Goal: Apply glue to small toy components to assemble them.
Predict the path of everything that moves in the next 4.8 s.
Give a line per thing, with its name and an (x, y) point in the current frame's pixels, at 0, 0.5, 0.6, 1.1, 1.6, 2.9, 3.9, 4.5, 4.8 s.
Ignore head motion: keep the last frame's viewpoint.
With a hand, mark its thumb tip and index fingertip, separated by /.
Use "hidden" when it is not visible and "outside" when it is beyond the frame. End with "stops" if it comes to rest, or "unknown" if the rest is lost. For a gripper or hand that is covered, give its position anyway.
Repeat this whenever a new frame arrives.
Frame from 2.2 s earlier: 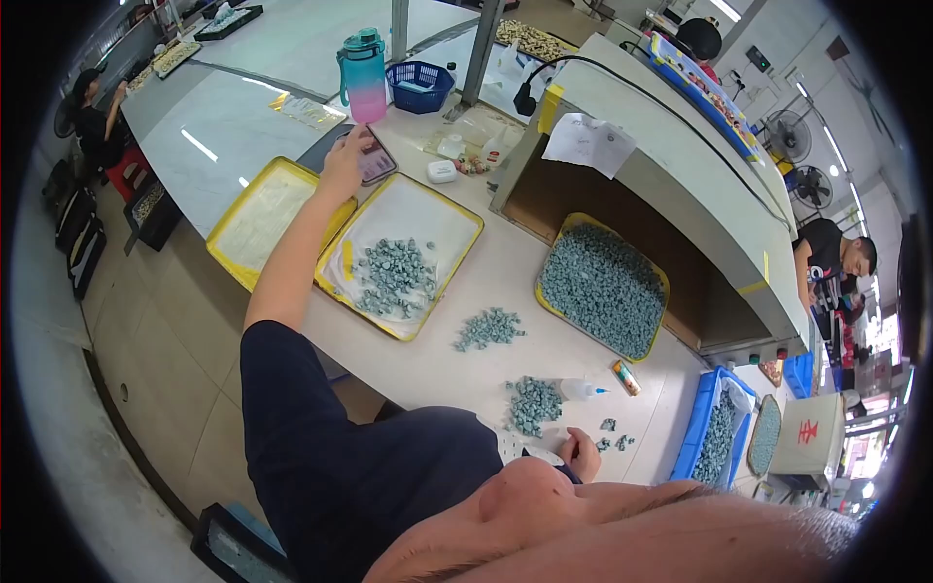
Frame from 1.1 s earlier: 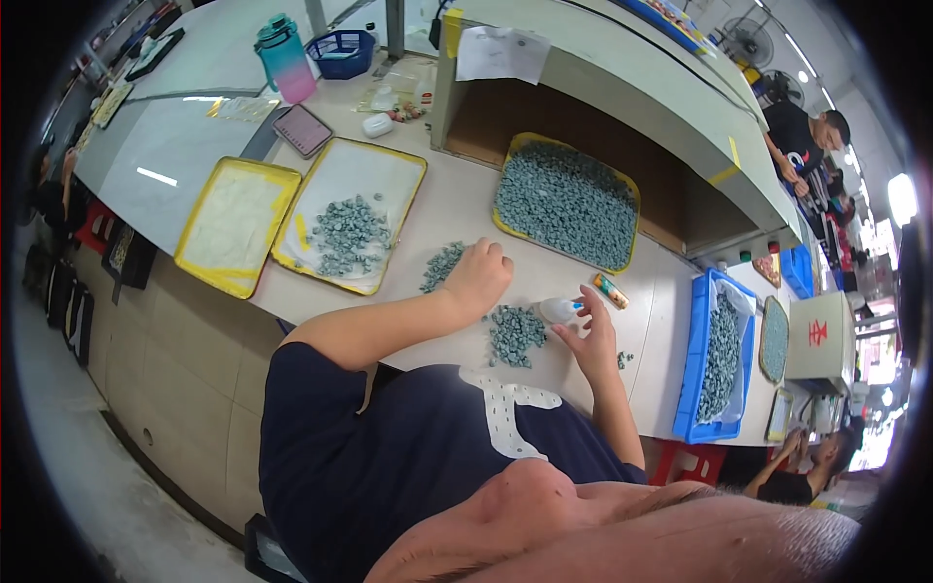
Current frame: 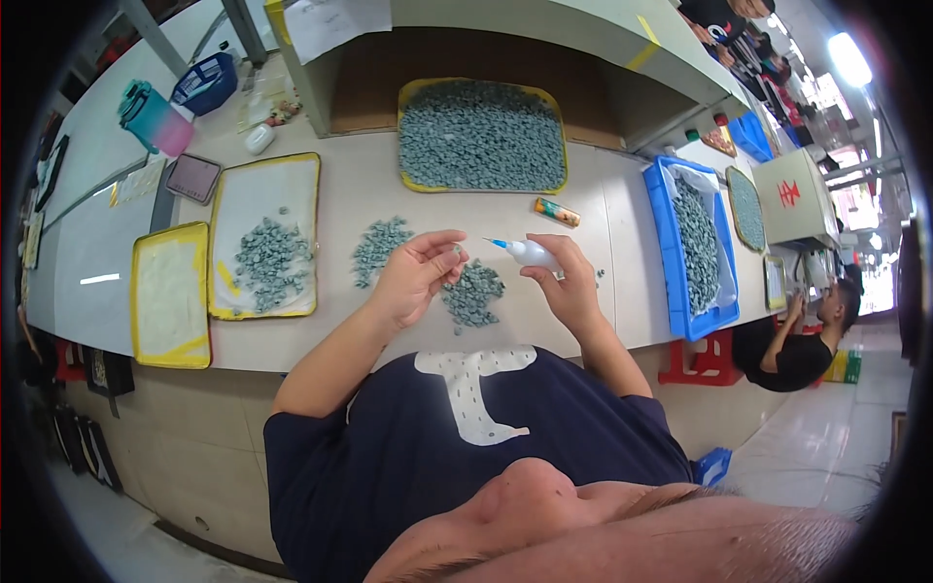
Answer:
tiny grey-green toy part: (458, 249) (466, 255) (464, 254) (458, 249) (466, 242) (484, 245) (474, 248) (466, 250) (460, 263)
small grey-green toy body piece: hidden hidden hidden hidden hidden (573, 252) (482, 247) (472, 249) (468, 259)
left hand: (454, 254)/(462, 244) (456, 252)/(463, 249) (455, 250)/(462, 248) (450, 245)/(458, 245) (458, 241)/(465, 239) (475, 242)/(482, 243) (462, 248)/(470, 242) (458, 257)/(460, 249) (448, 267)/(449, 259)
right hand: (522, 270)/(533, 239) (531, 279)/(539, 245) (531, 279)/(538, 246) (524, 273)/(525, 242) (529, 263)/(527, 235) (578, 256)/(578, 248) (488, 256)/(490, 243) (479, 258)/(484, 249) (469, 271)/(475, 264)

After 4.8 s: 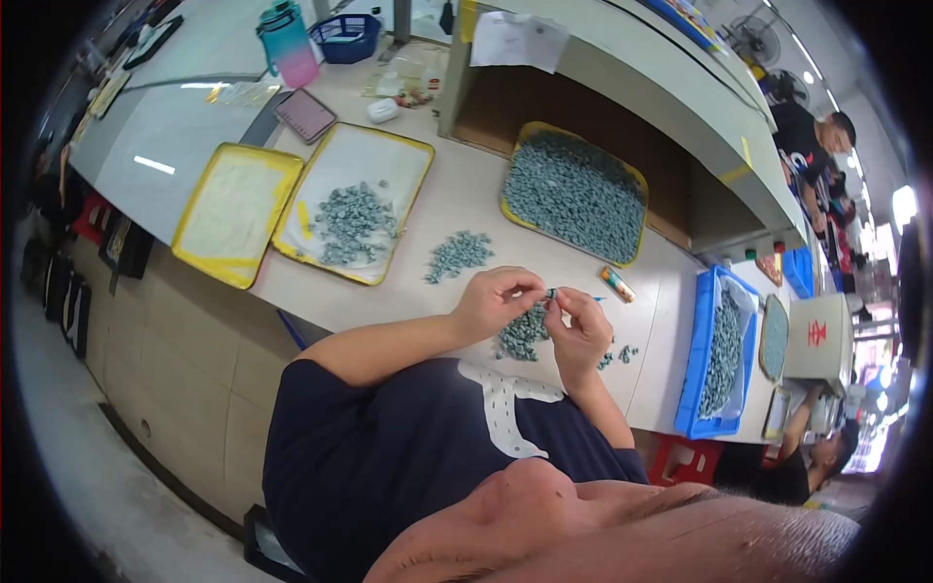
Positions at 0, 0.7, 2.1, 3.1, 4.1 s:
small grey-green toy body piece: (553, 293) (556, 301) (597, 306) (559, 303) (561, 306)
left hand: (536, 293)/(539, 287) (545, 309)/(550, 300) (550, 297)/(550, 298) (542, 305)/(546, 297) (548, 311)/(556, 303)
right hand: (548, 303)/(557, 299) (554, 310)/(565, 302) (591, 311)/(595, 302) (554, 312)/(562, 307) (561, 317)/(569, 306)

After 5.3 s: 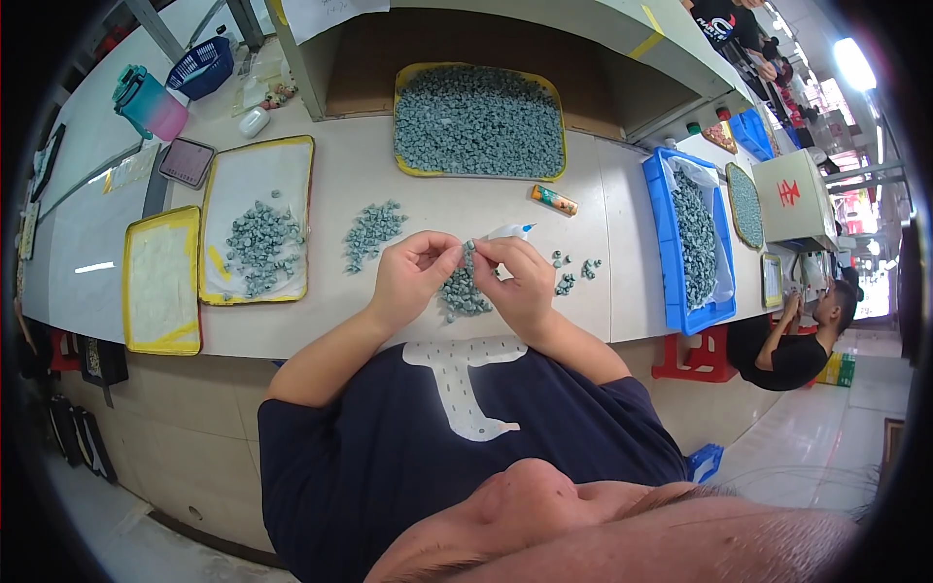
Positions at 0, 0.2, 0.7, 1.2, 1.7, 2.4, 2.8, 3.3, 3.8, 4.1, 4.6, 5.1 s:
white glue bottle with blue nozzle: (507, 233) (507, 233) (507, 233) (507, 233) (507, 233) (531, 233) (525, 244) (517, 242) (516, 242) (516, 242) (519, 241) (541, 218)
tiny grey-green toy part: (465, 246) (466, 247) (469, 249) (482, 269) (486, 262) (472, 254) (455, 245) stops
small grey-green toy body piece: (471, 245) (474, 245) (477, 249) (508, 264) (538, 250) hidden hidden hidden hidden hidden hidden (534, 245)
right hand: (477, 254)/(477, 243) (479, 255)/(480, 245) (481, 258)/(484, 250) (511, 268)/(514, 261) (549, 247)/(552, 247) (516, 251)/(527, 217) (526, 259)/(533, 225) (527, 253)/(528, 224) (526, 254)/(526, 225) (525, 252)/(526, 224) (529, 252)/(530, 224) (533, 232)/(547, 201)

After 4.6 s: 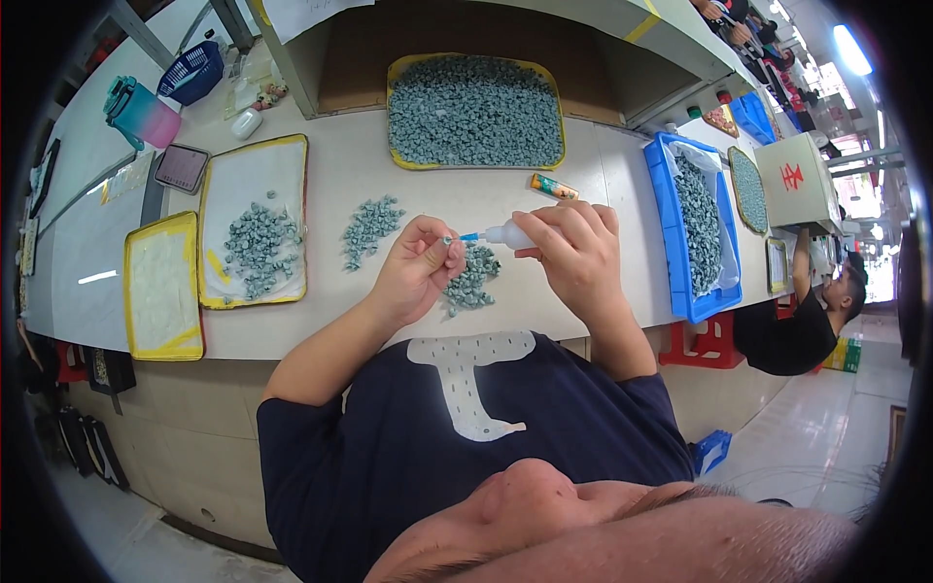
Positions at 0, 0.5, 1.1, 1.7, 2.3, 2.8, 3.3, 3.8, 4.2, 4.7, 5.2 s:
white glue bottle with blue nozzle: (515, 235) (539, 209) (502, 207) stops
tiny grey-green toy part: (448, 240) (449, 238) (461, 244) (445, 255) (457, 261) (478, 255) (472, 251) (474, 256) (477, 252) (454, 260) (453, 271)
small grey-green toy body piece: hidden (531, 238) (531, 238) (506, 249) (466, 254) (486, 249) (478, 250) (480, 255) (480, 250) (463, 256) (463, 266)
left hand: (443, 241)/(445, 237) (446, 240)/(447, 238) (454, 245)/(457, 245) (435, 257)/(439, 252) (445, 268)/(451, 262) (465, 262)/(470, 253) (463, 262)/(467, 250) (466, 260)/(469, 253) (465, 265)/(472, 252) (445, 275)/(448, 264) (445, 283)/(447, 275)
right hand: (524, 248)/(522, 218) (528, 225)/(542, 192) (537, 228)/(539, 204) (515, 251)/(514, 242) (478, 257)/(471, 245) (494, 259)/(495, 247) (487, 261)/(491, 252) (484, 267)/(491, 259) (482, 265)/(486, 250) (468, 271)/(465, 255) (468, 278)/(463, 260)

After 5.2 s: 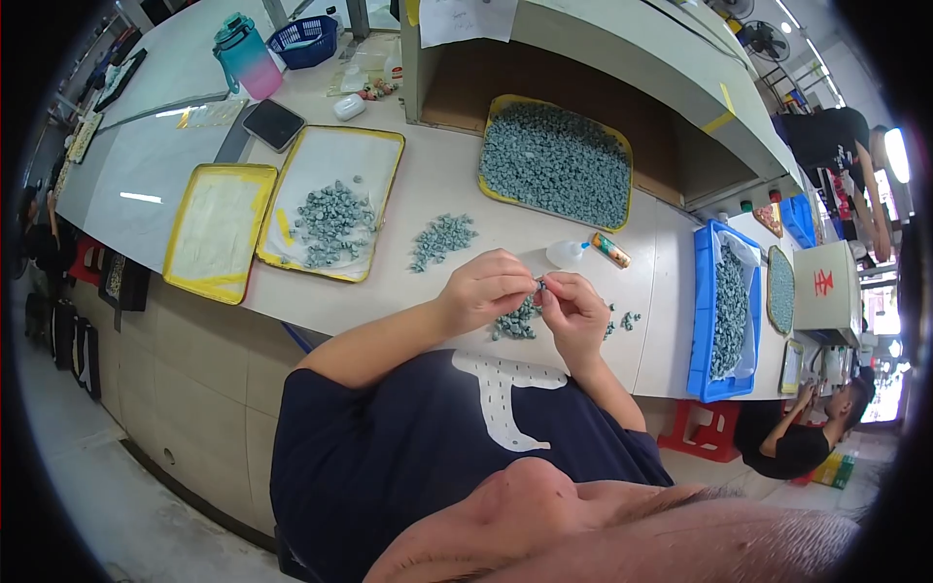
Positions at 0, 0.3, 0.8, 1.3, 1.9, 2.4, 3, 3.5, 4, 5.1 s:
white glue bottle with blue nozzle: (566, 252) (566, 252) (566, 252) (566, 252) (566, 252) (566, 252) (567, 255) (591, 281) (579, 282) (583, 276)
tiny grey-green toy part: (536, 283) (535, 283) (467, 291) (453, 302) (518, 281) hidden hidden hidden hidden hidden
small grey-green toy body piece: (541, 283) (540, 283) (493, 281) (484, 291) (523, 280) hidden hidden hidden hidden hidden
left hand: (525, 292)/(533, 283) (524, 291)/(531, 283) (463, 302)/(456, 291) (449, 311)/(439, 302) (507, 281)/(509, 276) (518, 301)/(521, 296) (476, 244)/(481, 239) (528, 286)/(526, 269) (516, 272)/(514, 246) (514, 267)/(514, 240)
right hand: (540, 294)/(542, 278) (540, 295)/(541, 279) (494, 294)/(489, 282) (489, 299)/(483, 290) (528, 291)/(528, 278) (601, 279)/(602, 270) (565, 266)/(581, 251) (590, 296)/(609, 268) (582, 297)/(593, 267) (592, 287)/(596, 261)

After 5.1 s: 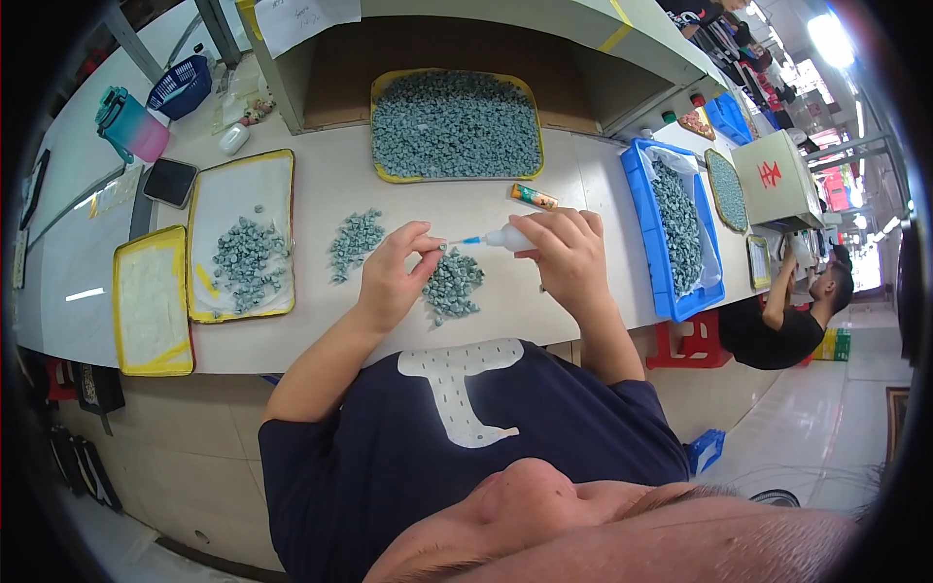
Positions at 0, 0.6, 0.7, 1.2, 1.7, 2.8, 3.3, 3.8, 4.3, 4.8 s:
white glue bottle with blue nozzle: (512, 238) (491, 220) stops
tiny grey-green toy part: (442, 246) (451, 247) (455, 248) (456, 250) (458, 256) (448, 250) (446, 247) (448, 247) (459, 255) (463, 254)
small grey-green toy body piece: hidden hidden hidden (547, 253) (482, 251) (454, 250) (451, 247) (453, 247) (463, 256) (465, 253)
left hand: (435, 251)/(424, 225) (446, 253)/(437, 225) (449, 253)/(440, 225) (449, 255)/(441, 228) (451, 260)/(448, 245) (443, 262)/(444, 250) (440, 261)/(441, 249) (442, 258)/(442, 246) (448, 267)/(453, 254) (456, 265)/(460, 256)
right hand: (523, 247)/(518, 220) (488, 235)/(497, 203) (500, 232)/(510, 202) (558, 257)/(556, 249) (494, 257)/(493, 244) (466, 260)/(460, 244) (462, 260)/(456, 243) (464, 258)/(460, 241) (468, 265)/(473, 254) (475, 262)/(476, 247)

